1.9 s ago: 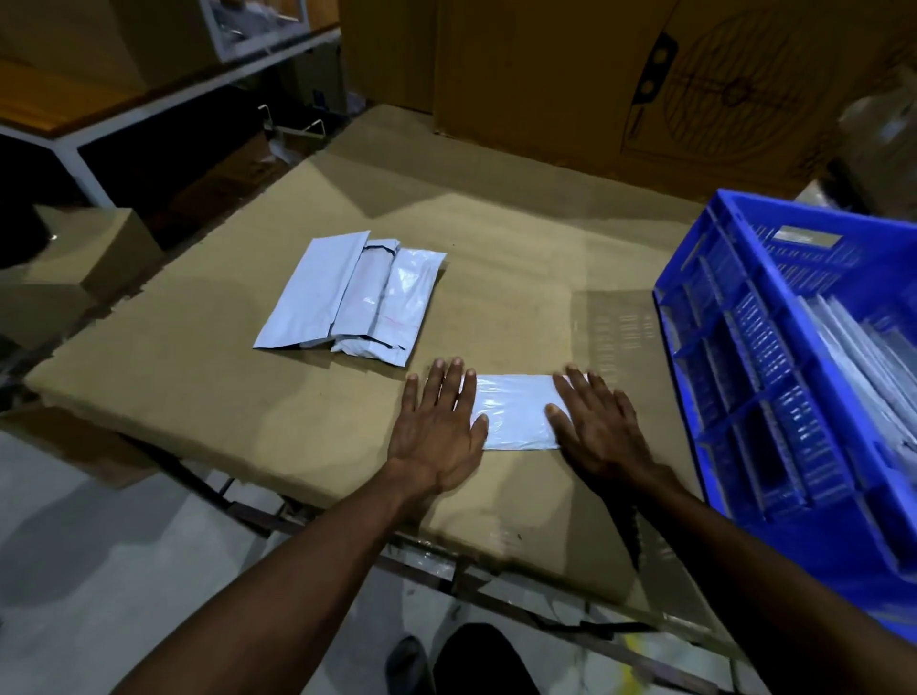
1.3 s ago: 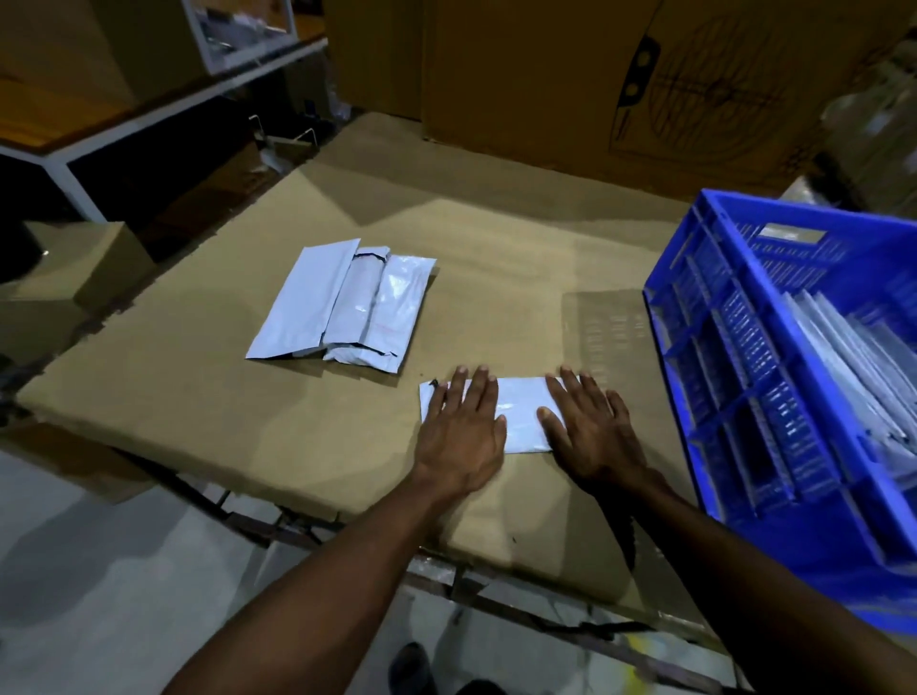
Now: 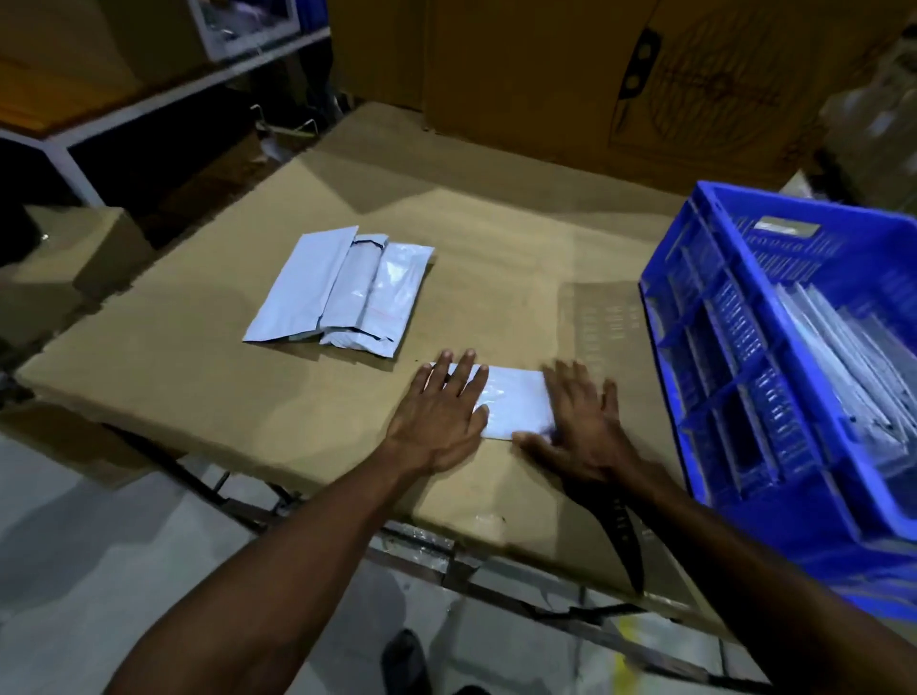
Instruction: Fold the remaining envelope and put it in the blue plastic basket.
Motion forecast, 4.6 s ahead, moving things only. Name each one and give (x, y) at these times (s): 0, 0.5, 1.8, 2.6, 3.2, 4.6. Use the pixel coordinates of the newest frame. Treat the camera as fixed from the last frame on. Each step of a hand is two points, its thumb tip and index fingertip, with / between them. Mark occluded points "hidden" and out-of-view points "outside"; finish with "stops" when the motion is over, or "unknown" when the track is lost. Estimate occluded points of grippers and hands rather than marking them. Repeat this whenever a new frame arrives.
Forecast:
white plastic envelope: (507, 401) (519, 389) (873, 287) outside outside outside
left hand: (481, 405)/(481, 365) (463, 415)/(475, 376) (603, 429)/(587, 385) (640, 441)/(609, 411) stops
right hand: (521, 431)/(547, 369) (535, 418)/(521, 391) (909, 272)/(869, 248) outside (884, 410)/(892, 397) (870, 384)/(884, 392)

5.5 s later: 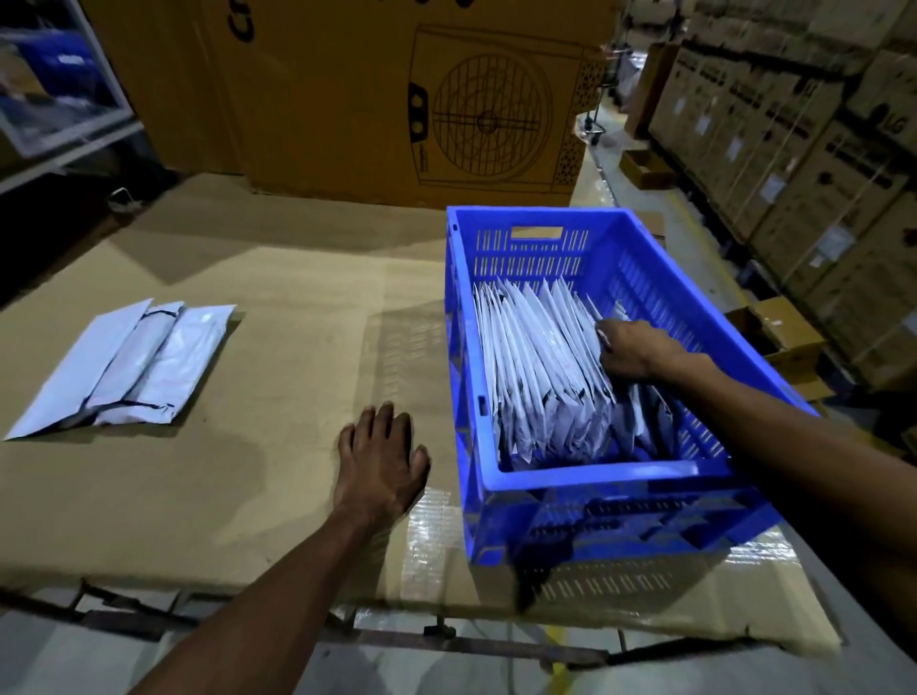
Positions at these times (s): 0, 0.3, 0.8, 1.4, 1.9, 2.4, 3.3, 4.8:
white plastic envelope with black stripe: (178, 363) (178, 363) (178, 363) (169, 358) (274, 417) (269, 436) (271, 444) (275, 442)
left hand: (418, 452)/(404, 428) (411, 457)/(399, 434) (242, 458)/(233, 425) (157, 414)/(158, 380) (201, 462)/(245, 426) (181, 460)/(211, 403) (258, 443)/(269, 417) (245, 455)/(251, 420)
right hand: (607, 353)/(607, 345) (528, 270)/(528, 254) (279, 317)/(296, 307) (267, 434)/(280, 409) (303, 432)/(273, 398) (300, 483)/(266, 420) (280, 444)/(286, 416) (258, 439)/(273, 407)

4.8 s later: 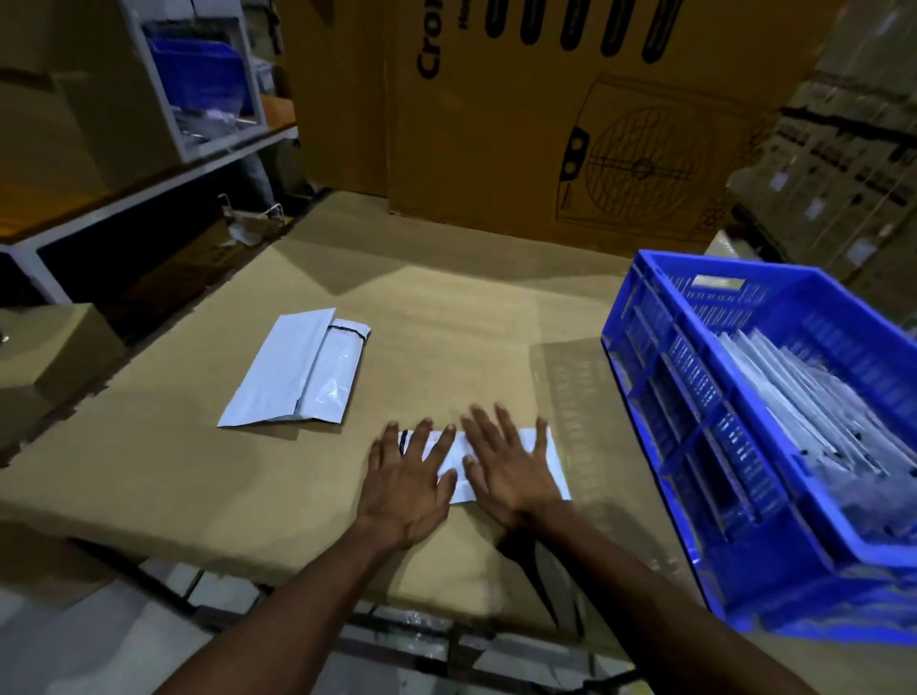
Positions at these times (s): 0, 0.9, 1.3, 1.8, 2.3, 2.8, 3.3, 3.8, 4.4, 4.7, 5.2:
white plastic envelope with black stripe: (476, 464) (474, 463) (483, 464) (477, 463) (476, 446) (481, 429) (485, 444) (466, 462) (466, 462) (475, 464) (483, 444)
left hand: (447, 473)/(442, 438) (483, 462)/(475, 444) (459, 474)/(446, 433) (455, 475)/(445, 423) (421, 498)/(433, 445) (429, 452)/(392, 395) (438, 451)/(420, 417) (435, 469)/(426, 451) (436, 468)/(430, 440) (445, 469)/(432, 436) (420, 462)/(397, 409)
right hand: (468, 460)/(469, 427) (495, 477)/(488, 448) (502, 475)/(520, 425) (486, 499)/(494, 427) (502, 461)/(496, 451) (510, 447)/(479, 435) (463, 469)/(448, 438) (490, 468)/(484, 436) (481, 467)/(479, 430) (501, 506)/(488, 455) (501, 494)/(472, 476)

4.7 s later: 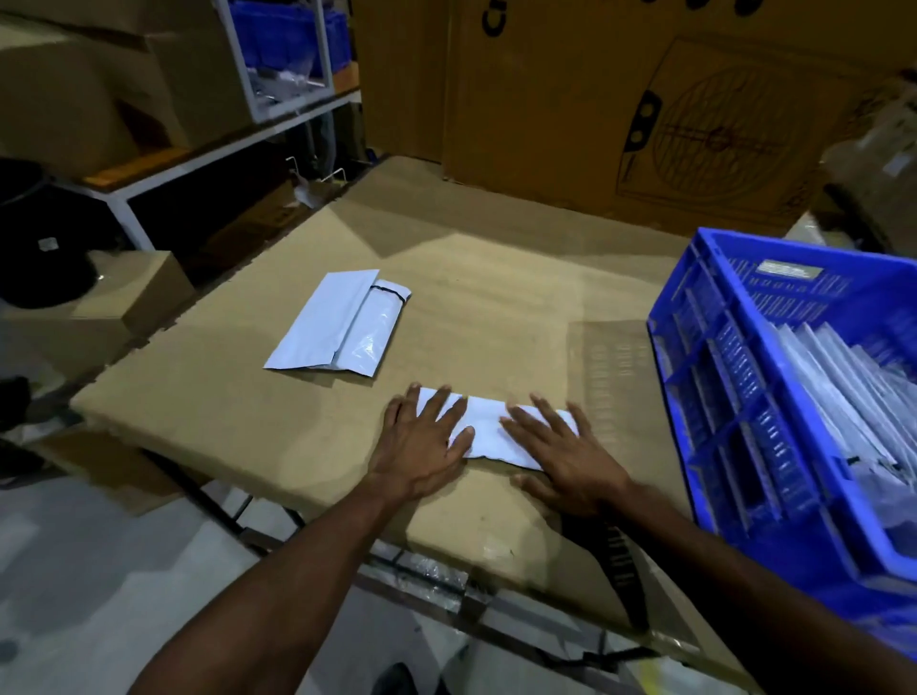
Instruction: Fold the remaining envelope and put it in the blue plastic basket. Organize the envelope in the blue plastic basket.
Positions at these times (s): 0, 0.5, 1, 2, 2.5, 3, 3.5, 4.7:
white plastic envelope with black stripe: (493, 430) (499, 409) (516, 404) (484, 443) (497, 429) (506, 421) (686, 326) outside
left hand: (465, 432)/(458, 401) (442, 423)/(425, 371) (454, 426)/(436, 370) (465, 442)/(464, 398) (477, 471)/(468, 398) (461, 430)/(471, 389) (582, 397)/(572, 347) outside
right hand: (516, 474)/(510, 425) (515, 462)/(490, 442) (555, 402)/(532, 382) (505, 468)/(521, 413) (534, 459)/(526, 438) (533, 463)/(520, 458) (703, 344)/(679, 308) outside

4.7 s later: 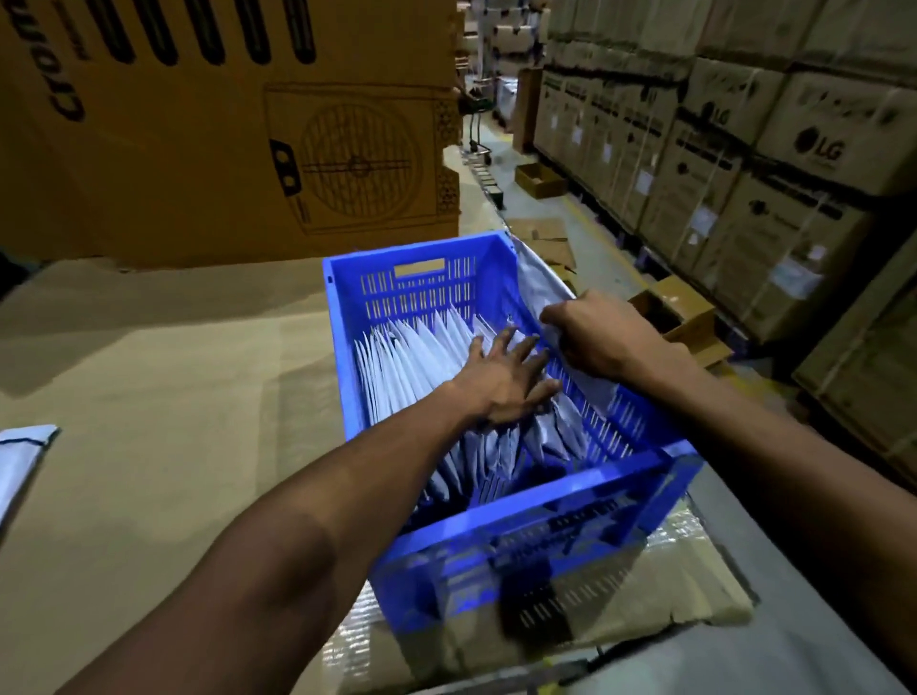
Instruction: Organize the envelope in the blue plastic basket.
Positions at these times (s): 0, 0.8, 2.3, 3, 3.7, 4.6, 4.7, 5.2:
white plastic envelope with black stripe: (562, 322) (536, 373) hidden hidden hidden hidden hidden hidden
white plastic envelope with black stripe: (7, 473) (7, 473) (16, 490) (180, 512) (181, 540) (183, 533) (175, 537) (168, 547)
left hand: (553, 382)/(543, 350) (531, 395)/(524, 379) (30, 558)/outside (97, 579)/(128, 533) (149, 537)/(162, 509) (77, 578)/(92, 538) (68, 580)/(86, 533) (121, 546)/(145, 532)
right hand: (561, 337)/(551, 322) (532, 398)/(520, 375) (61, 553)/(95, 513) (138, 563)/(136, 512) (162, 533)/(171, 495) (93, 566)/(115, 525) (112, 557)/(138, 513) (131, 539)/(159, 508)

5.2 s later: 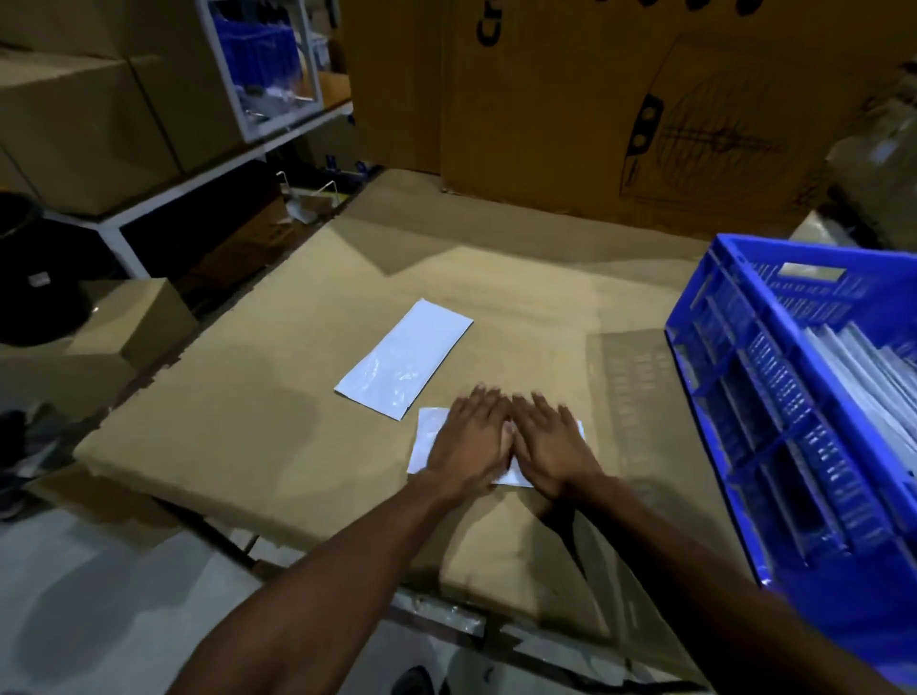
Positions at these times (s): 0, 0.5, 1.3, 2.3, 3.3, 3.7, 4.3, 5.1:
white plastic envelope with black stripe: (497, 447) (504, 449) (501, 449) (504, 410) outside outside outside hidden
left hand: (499, 435)/(493, 428) (480, 440)/(478, 407) (473, 445)/(470, 405) (466, 432)/(452, 370) (877, 353)/(859, 314) outside outside outside/(911, 348)
right hand: (517, 434)/(513, 414) (528, 440)/(533, 410) (521, 451)/(542, 412) (523, 455)/(513, 437) outside outside outside outside

